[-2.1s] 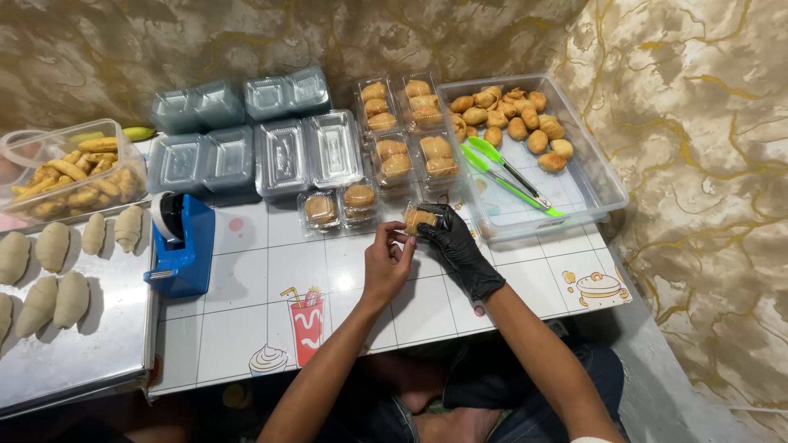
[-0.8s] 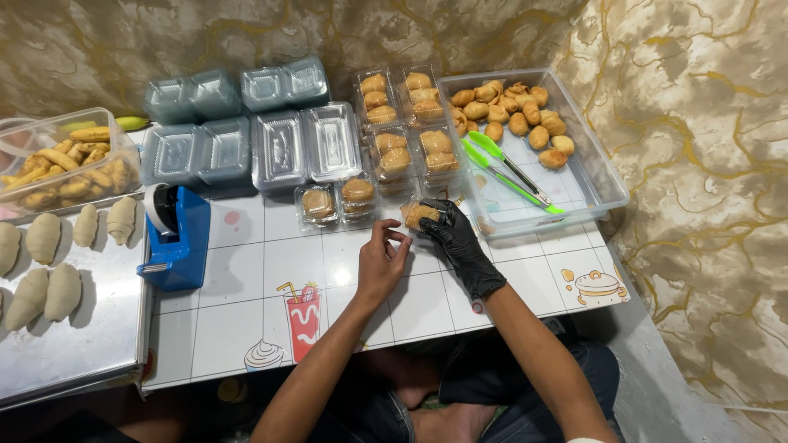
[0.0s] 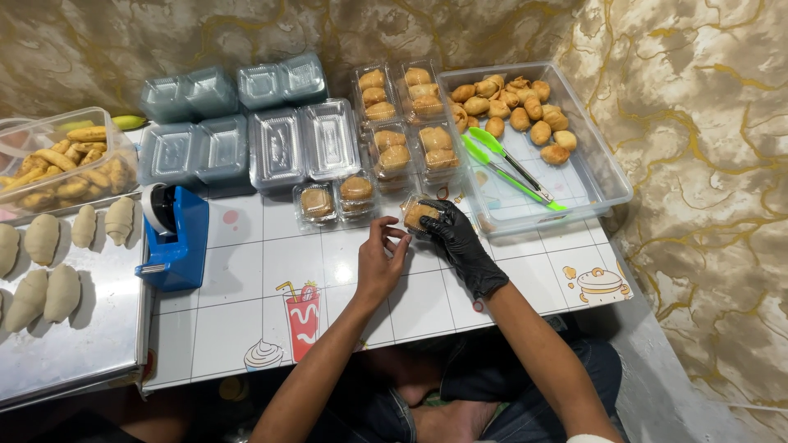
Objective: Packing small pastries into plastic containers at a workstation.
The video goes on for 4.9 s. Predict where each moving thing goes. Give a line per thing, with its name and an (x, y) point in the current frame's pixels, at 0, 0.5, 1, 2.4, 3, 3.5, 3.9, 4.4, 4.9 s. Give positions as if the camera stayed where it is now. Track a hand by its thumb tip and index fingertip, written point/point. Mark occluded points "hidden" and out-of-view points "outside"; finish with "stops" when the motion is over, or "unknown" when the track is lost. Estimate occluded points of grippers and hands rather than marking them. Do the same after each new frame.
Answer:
left hand: (407, 236)/(395, 223) (410, 234)/(402, 230) (409, 233)/(406, 239) (404, 233)/(405, 239) (403, 233)/(404, 239) (389, 232)/(399, 224) (399, 227)/(391, 224) (407, 236)/(408, 232) (405, 234)/(406, 232)

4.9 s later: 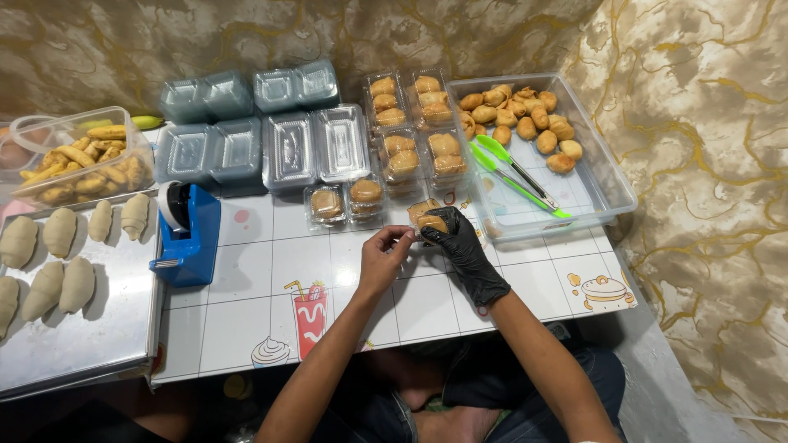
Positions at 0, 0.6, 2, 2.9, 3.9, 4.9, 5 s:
clear clamshell box with pastry: (431, 225) (430, 225) (429, 225) (428, 226) (425, 233) (421, 237) (421, 238)
left hand: (412, 236)/(413, 234) (406, 233)/(412, 235) (409, 234)/(410, 232) (396, 227)/(410, 226) (404, 232)/(411, 245) (401, 234)/(403, 254) (401, 235)/(405, 253)

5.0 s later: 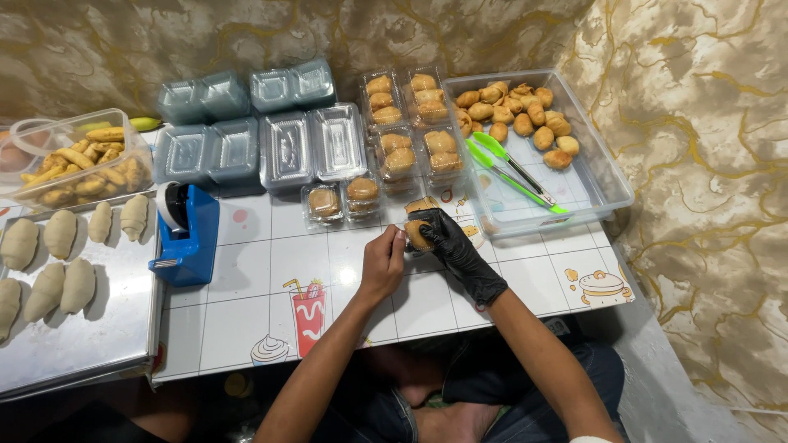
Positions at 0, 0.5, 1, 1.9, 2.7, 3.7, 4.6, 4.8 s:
clear clamshell box with pastry: (419, 235) (418, 235) (416, 233) (415, 233) (419, 231) (391, 233) (323, 193) (326, 192)
left hand: (399, 232)/(403, 250) (398, 239)/(403, 247) (389, 228)/(398, 250) (406, 232)/(402, 247) (397, 230)/(404, 244) (381, 230)/(371, 233) (317, 191)/(298, 204) (312, 194)/(289, 200)

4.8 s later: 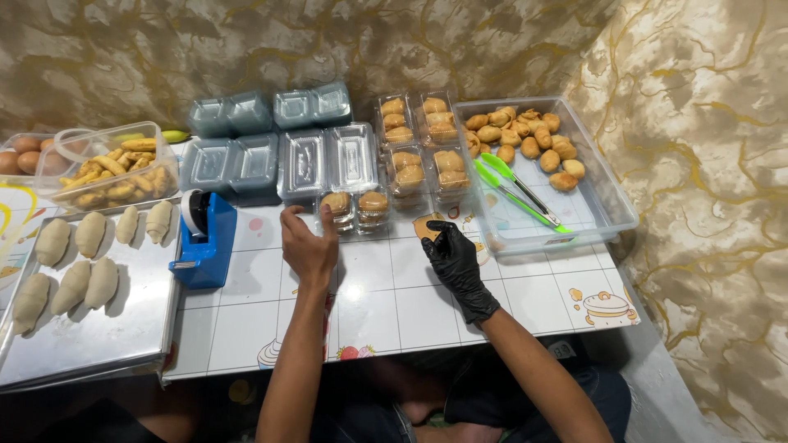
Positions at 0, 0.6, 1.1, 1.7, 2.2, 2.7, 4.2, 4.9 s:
left hand: (324, 206)/(302, 211) (352, 248)/(347, 274) (358, 248)/(350, 272) (354, 250)/(347, 276) (363, 253)/(351, 280) (391, 258)/(377, 281) (185, 251)/(189, 253) (186, 257)/(175, 267)
right hand: (425, 238)/(431, 226) (426, 245)/(438, 269) (414, 255)/(432, 267) (415, 265)/(431, 271) (409, 282)/(425, 283) (415, 291)/(428, 281) stops

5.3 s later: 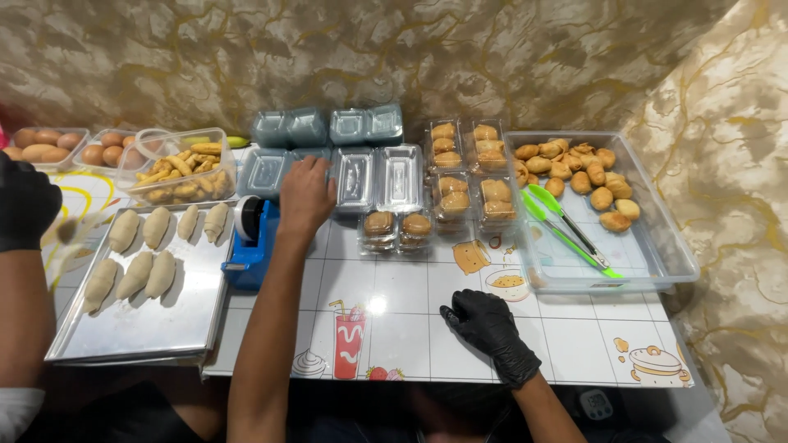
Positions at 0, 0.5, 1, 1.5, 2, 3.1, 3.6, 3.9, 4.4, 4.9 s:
small clear clamshell box: hidden (364, 118) (370, 110) (457, 263) (468, 275) (471, 281) stops
green-tipped metal tongs: (566, 230) (566, 230) (566, 230) (566, 230) (566, 230) (558, 217) (595, 180) (619, 218) (575, 216) (564, 209)
left hand: (332, 181)/(330, 168) (373, 139)/(380, 133) (378, 122)/(385, 116) (428, 261)/(440, 270) (451, 275)/(459, 289) (476, 272)/(483, 281) stops
right hand: (445, 314)/(461, 315) (445, 308)/(462, 316) (445, 309)/(461, 314) (494, 285)/(475, 289) (481, 283)/(489, 262) (560, 243)/(570, 229) (597, 204)/(601, 199) (612, 215)/(621, 240) (578, 213)/(581, 227) (552, 210)/(564, 215)

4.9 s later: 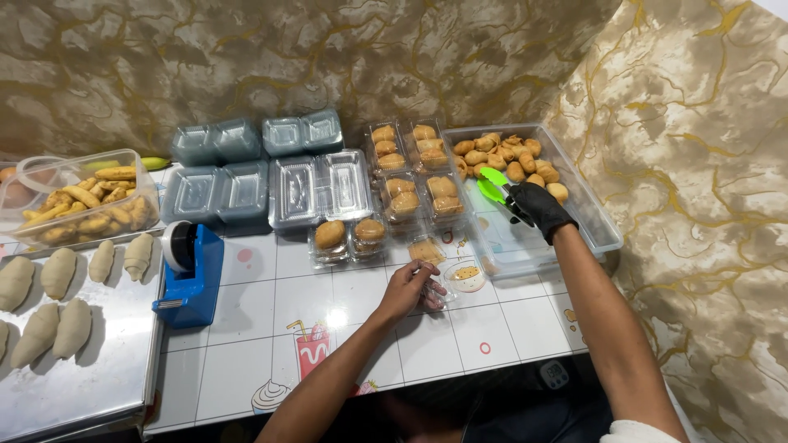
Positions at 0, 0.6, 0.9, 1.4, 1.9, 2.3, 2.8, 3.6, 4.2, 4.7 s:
green-tipped metal tongs: (508, 197) (527, 199) (529, 247) (509, 295) (510, 291) (533, 252) (529, 208) stops
golden oval pastry: (481, 171) (490, 165) (475, 213) (445, 277) (446, 272) (446, 274) (444, 278) (433, 266) stops
left hand: (432, 267)/(440, 275) (423, 259)/(439, 274) (425, 264)/(438, 265) (427, 266)/(436, 262) (423, 265)/(435, 261) (427, 268)/(438, 261) (426, 273)/(442, 253) (421, 272)/(419, 254) (426, 271)/(420, 261) (169, 284)/(160, 286)
right hand: (496, 200)/(507, 203) (528, 192)/(524, 192) (545, 253)/(533, 247) (524, 303)/(519, 294) (535, 298)/(527, 293) (547, 261)/(543, 256) (513, 251)/(511, 236) (442, 265)/(437, 253) stops

